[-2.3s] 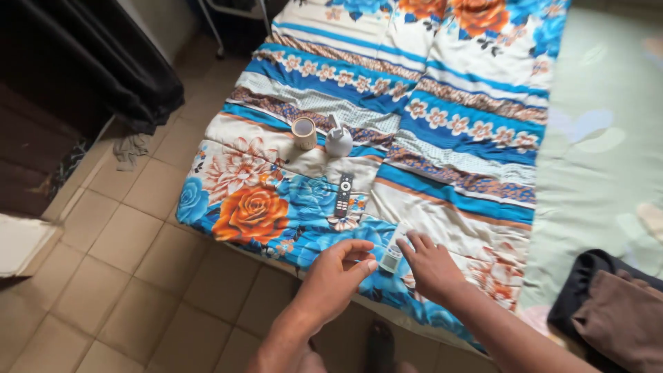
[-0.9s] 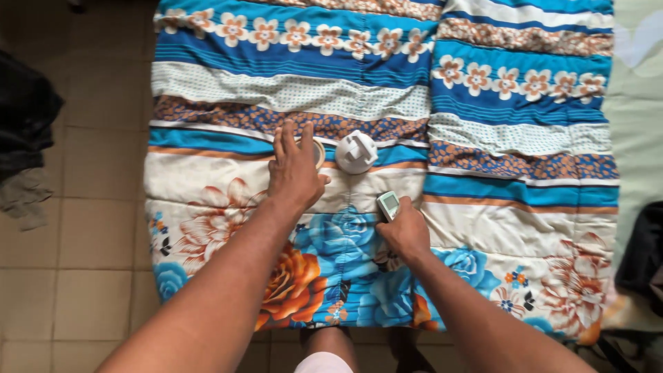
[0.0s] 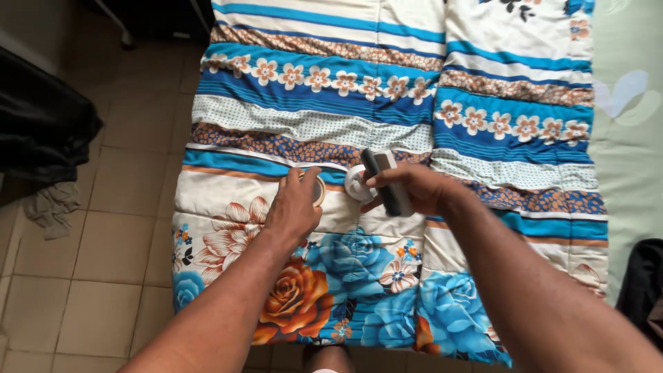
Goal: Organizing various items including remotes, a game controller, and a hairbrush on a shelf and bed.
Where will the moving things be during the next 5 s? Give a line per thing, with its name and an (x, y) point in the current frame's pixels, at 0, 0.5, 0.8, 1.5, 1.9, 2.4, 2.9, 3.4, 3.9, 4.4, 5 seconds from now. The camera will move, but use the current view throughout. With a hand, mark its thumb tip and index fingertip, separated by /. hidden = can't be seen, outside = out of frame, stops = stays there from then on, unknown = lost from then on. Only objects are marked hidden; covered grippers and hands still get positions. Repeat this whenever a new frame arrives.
white AC remote: (396, 181) outside hidden hidden hidden hidden hidden hidden hidden outside outside
black TV remote: (380, 183) (569, 372) outside hidden hidden hidden hidden hidden hidden outside outside
tan cylindrical container: (315, 191) (402, 242) outside outside hidden hidden outside outside outside outside outside
white round gadget with handle: (359, 183) (472, 297) outside hidden hidden hidden hidden outside outside stops
left hand: (315, 208)/(318, 169) (406, 272)/(416, 219) outside outside unknown
right hand: (371, 190)/(360, 179) (562, 368)/(529, 329) outside unknown

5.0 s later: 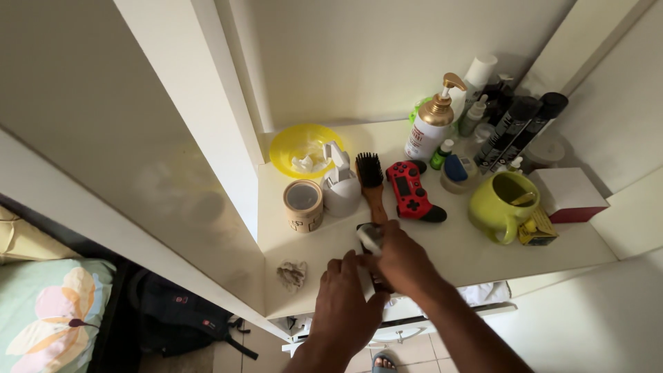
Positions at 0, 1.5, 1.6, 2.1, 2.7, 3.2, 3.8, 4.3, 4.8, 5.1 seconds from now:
white AC remote: (370, 245) (376, 252) (376, 251) (378, 258) stops
black TV remote: (371, 259) (355, 255) stops
tan cylindrical container: (304, 205) (304, 205) (304, 205) (304, 205) (306, 200) (306, 201) (297, 171) (346, 108) stops
white round gadget with handle: (340, 186) (340, 186) (340, 186) (340, 186) (338, 181) (338, 182) (347, 158) (380, 113) (374, 119) (376, 120)
left hand: (380, 294)/(362, 262) (358, 276)/(348, 252) (357, 278)/(347, 253) (328, 227)/(290, 188) (326, 209)/(287, 183) (327, 206)/(289, 181) (313, 174)/(280, 148) (359, 117)/(333, 87) (358, 114)/(332, 86) (357, 112)/(330, 84)
right hand: (358, 257)/(380, 238) (362, 273)/(380, 235) (363, 270)/(380, 235) (367, 204)/(373, 190) (329, 177)/(347, 166) (331, 177)/(347, 164) (347, 145)/(359, 139) (373, 109)/(384, 97) (372, 115)/(381, 100) (377, 112)/(389, 86)

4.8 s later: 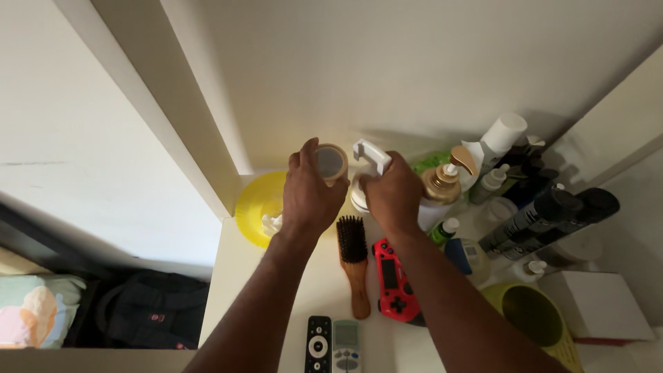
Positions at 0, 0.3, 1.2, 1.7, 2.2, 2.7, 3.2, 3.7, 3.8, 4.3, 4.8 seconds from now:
white AC remote: (347, 354) (347, 354) (347, 354) (347, 354) (347, 354) (347, 354) (347, 354) (339, 344) (331, 339) (294, 312) (289, 321)
black TV remote: (318, 351) (318, 351) (318, 351) (318, 351) (318, 351) (318, 351) (318, 351) (316, 343) (309, 336) (267, 295) (264, 327)
tan cylindrical container: (329, 165) (329, 163) (342, 167) (353, 178) (349, 188) stops
white round gadget with handle: (365, 180) (366, 185) (379, 183) (387, 187) (387, 190) (393, 183) stops
left hand: (343, 179)/(316, 141) (341, 178)/(313, 139) (346, 185)/(331, 145) (352, 196)/(345, 156) (349, 187)/(325, 141) (327, 283)/(303, 233) outside/(309, 322) outside/(308, 343) outside/(303, 338) (269, 365)/(273, 311) (363, 334)/(365, 293)
right hand: (361, 180)/(374, 162) (367, 179)/(385, 148) (395, 143)/(390, 154) (397, 137)/(392, 152) (392, 146)/(391, 140) (395, 261)/(399, 239) outside/(375, 366) outside/(353, 347) outside/(343, 338) (298, 340)/(315, 300) (388, 320)/(405, 282)

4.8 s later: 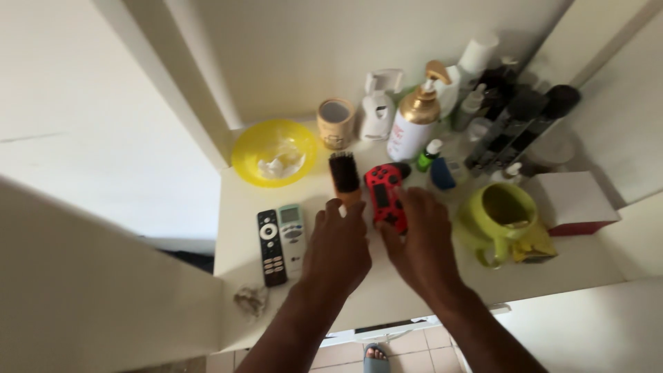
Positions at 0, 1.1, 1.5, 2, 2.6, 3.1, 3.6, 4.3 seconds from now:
wooden hairbrush: (347, 189) (342, 193) (337, 194) (334, 195) (340, 201) stops
red game controller: (386, 197) (379, 200) (373, 200) (371, 202) (380, 204) stops
left hand: (360, 239)/(359, 207) (355, 240)/(361, 216) (346, 240)/(357, 227) (358, 255)/(346, 236) (375, 299)/(371, 260) (367, 337)/(371, 309) outside/(383, 353) outside
right hand: (382, 228)/(393, 190) (383, 239)/(384, 199) (375, 240)/(377, 198) (374, 247)/(389, 198) (388, 295)/(414, 247) (394, 332)/(405, 294) outside/(419, 335) outside

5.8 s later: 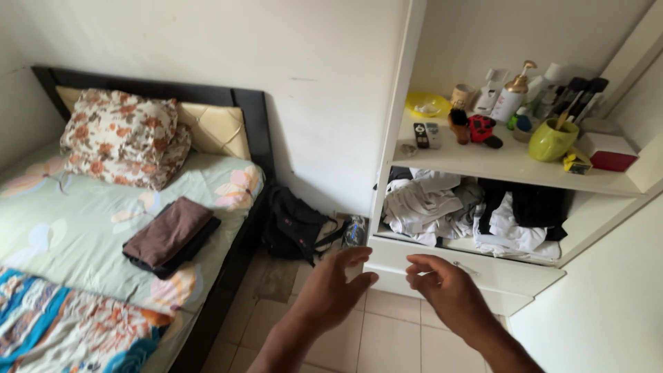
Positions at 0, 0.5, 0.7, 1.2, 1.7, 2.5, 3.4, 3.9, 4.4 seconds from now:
crumpled tissue: (408, 150) (408, 150) (408, 150) (408, 150) (408, 150) hidden (403, 201) (451, 259) (430, 265)
left hand: (375, 276)/(371, 251) (406, 248)/(401, 229) (417, 243)/(412, 227) (421, 221)/(415, 209) (398, 177)/(398, 172) (380, 171)/(381, 169) (399, 202)/(398, 195) (445, 245)/(458, 259) (430, 249)/(438, 256)
right hand: (411, 276)/(408, 260) (436, 253)/(430, 243) (446, 249)/(440, 243) (442, 225)/(435, 214) (418, 160)/(417, 152) (411, 152)/(413, 152) (404, 196)/(405, 195) (453, 257)/(454, 247) (432, 268)/(438, 242)

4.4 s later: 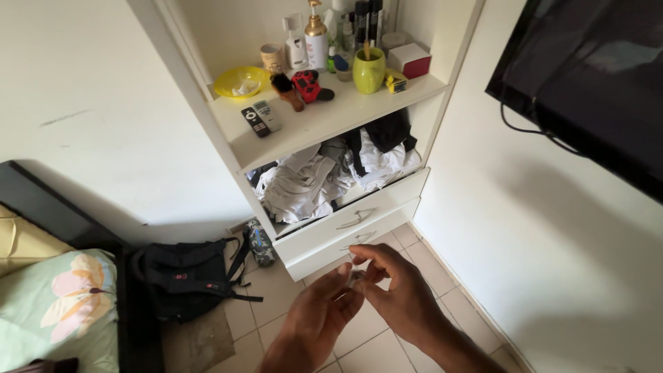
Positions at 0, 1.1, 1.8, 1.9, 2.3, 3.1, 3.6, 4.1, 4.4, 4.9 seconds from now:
crumpled tissue: (355, 279) (298, 261) (324, 222) (324, 222) (331, 224) (339, 287) (336, 280) (334, 273) (329, 264) (323, 255)
white top drawer: (355, 218) (355, 218) (364, 211) (364, 211) (368, 215) (390, 244) (395, 256) (383, 238) (372, 223) (363, 210)
left hand: (347, 266)/(358, 263) (302, 251)/(306, 254) (324, 210)/(323, 218) (324, 210)/(323, 218) (332, 213)/(330, 219) (340, 279)/(337, 278) (343, 290)/(337, 291) (334, 265)/(330, 267) (330, 256)/(326, 258) (324, 247)/(319, 250)
right hand: (359, 283)/(349, 251) (350, 247)/(345, 242) (375, 213)/(371, 206) (375, 214)/(372, 208) (379, 218)/(377, 215) (397, 248)/(395, 244) (400, 263)/(399, 254) (386, 245)/(385, 233) (374, 228)/(375, 218) (363, 211)/(368, 203)

